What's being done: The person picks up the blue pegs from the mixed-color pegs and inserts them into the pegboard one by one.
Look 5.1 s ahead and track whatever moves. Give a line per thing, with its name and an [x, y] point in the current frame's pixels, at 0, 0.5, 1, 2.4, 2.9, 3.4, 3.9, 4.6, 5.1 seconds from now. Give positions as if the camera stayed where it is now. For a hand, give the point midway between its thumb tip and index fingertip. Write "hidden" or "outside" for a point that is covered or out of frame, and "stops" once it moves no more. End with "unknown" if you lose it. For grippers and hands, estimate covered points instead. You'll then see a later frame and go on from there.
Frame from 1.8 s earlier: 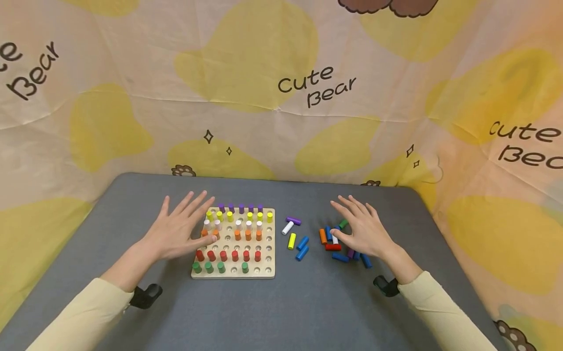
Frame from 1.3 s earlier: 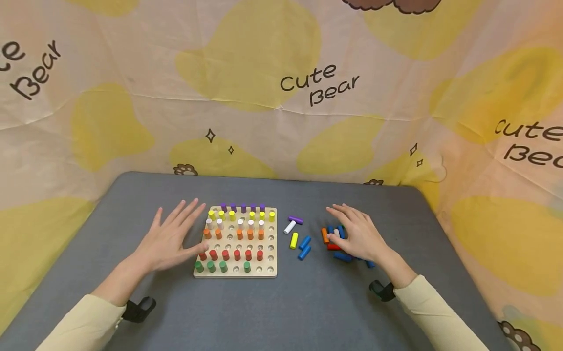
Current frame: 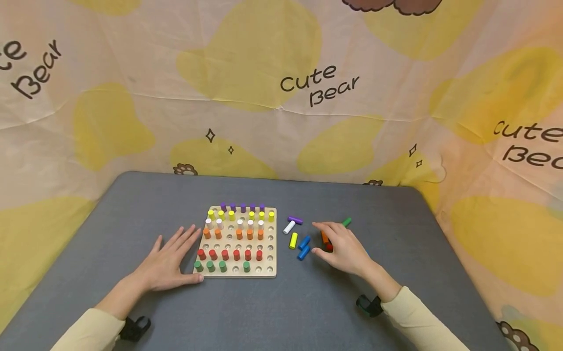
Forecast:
blue peg: [304, 253] [304, 253] [304, 253] [305, 256] [304, 256] [304, 255] [301, 247] [291, 242] [280, 232]
right hand: [309, 238] [306, 244] [300, 253] [300, 258] [300, 258] [299, 257] [295, 248] [284, 244] [273, 235]

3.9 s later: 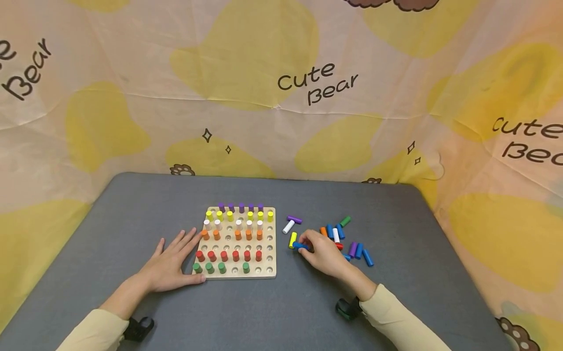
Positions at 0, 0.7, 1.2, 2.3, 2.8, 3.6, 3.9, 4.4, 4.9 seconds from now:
blue peg: [301, 247] [291, 242] [279, 233] [249, 235] [235, 234] [215, 235] [210, 237] [206, 240] [204, 243]
right hand: [295, 248] [284, 244] [272, 235] [241, 235] [228, 236] [207, 235] [203, 236] [199, 239] [196, 241]

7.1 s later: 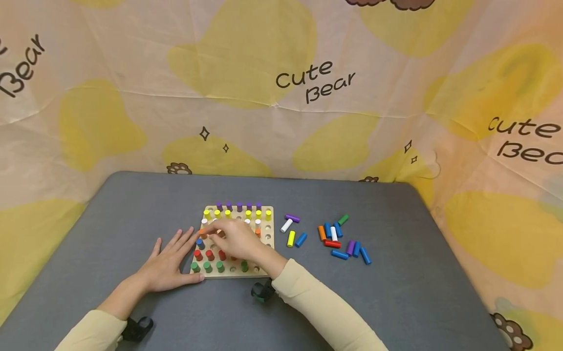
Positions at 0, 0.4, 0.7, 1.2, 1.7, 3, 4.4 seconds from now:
right hand: [203, 235] [223, 231] [242, 231] [269, 230] [284, 231] [296, 240] [295, 237]

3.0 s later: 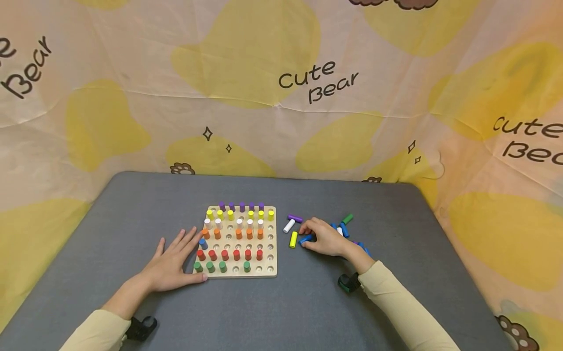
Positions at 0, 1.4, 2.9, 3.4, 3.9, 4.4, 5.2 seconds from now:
blue peg: [306, 239] [305, 236] [278, 221] [263, 223] [243, 225] [229, 233] [220, 238]
right hand: [298, 240] [298, 238] [270, 222] [256, 224] [236, 227] [222, 234] [214, 239]

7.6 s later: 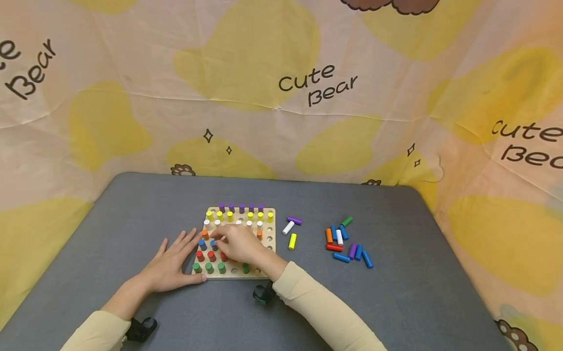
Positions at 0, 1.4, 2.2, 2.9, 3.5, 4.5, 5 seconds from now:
right hand: [208, 241] [236, 245] [275, 241] [310, 238] [331, 244] [336, 255] [339, 259]

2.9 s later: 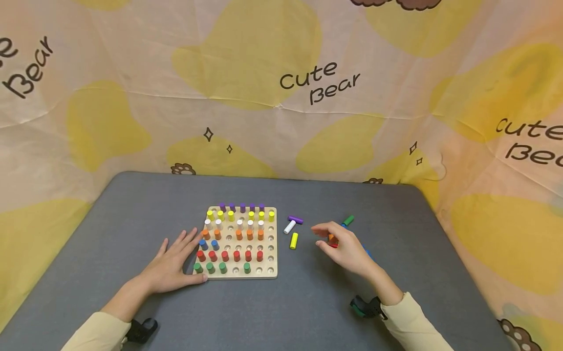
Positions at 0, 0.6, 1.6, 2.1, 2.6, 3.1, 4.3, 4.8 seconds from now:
blue peg: [342, 257] [342, 257] [342, 256] [342, 257] [338, 263] [337, 263] [324, 243] [312, 236]
right hand: [312, 238] [333, 243] [338, 254] [340, 259] [335, 263] [333, 264] [318, 243] [305, 236]

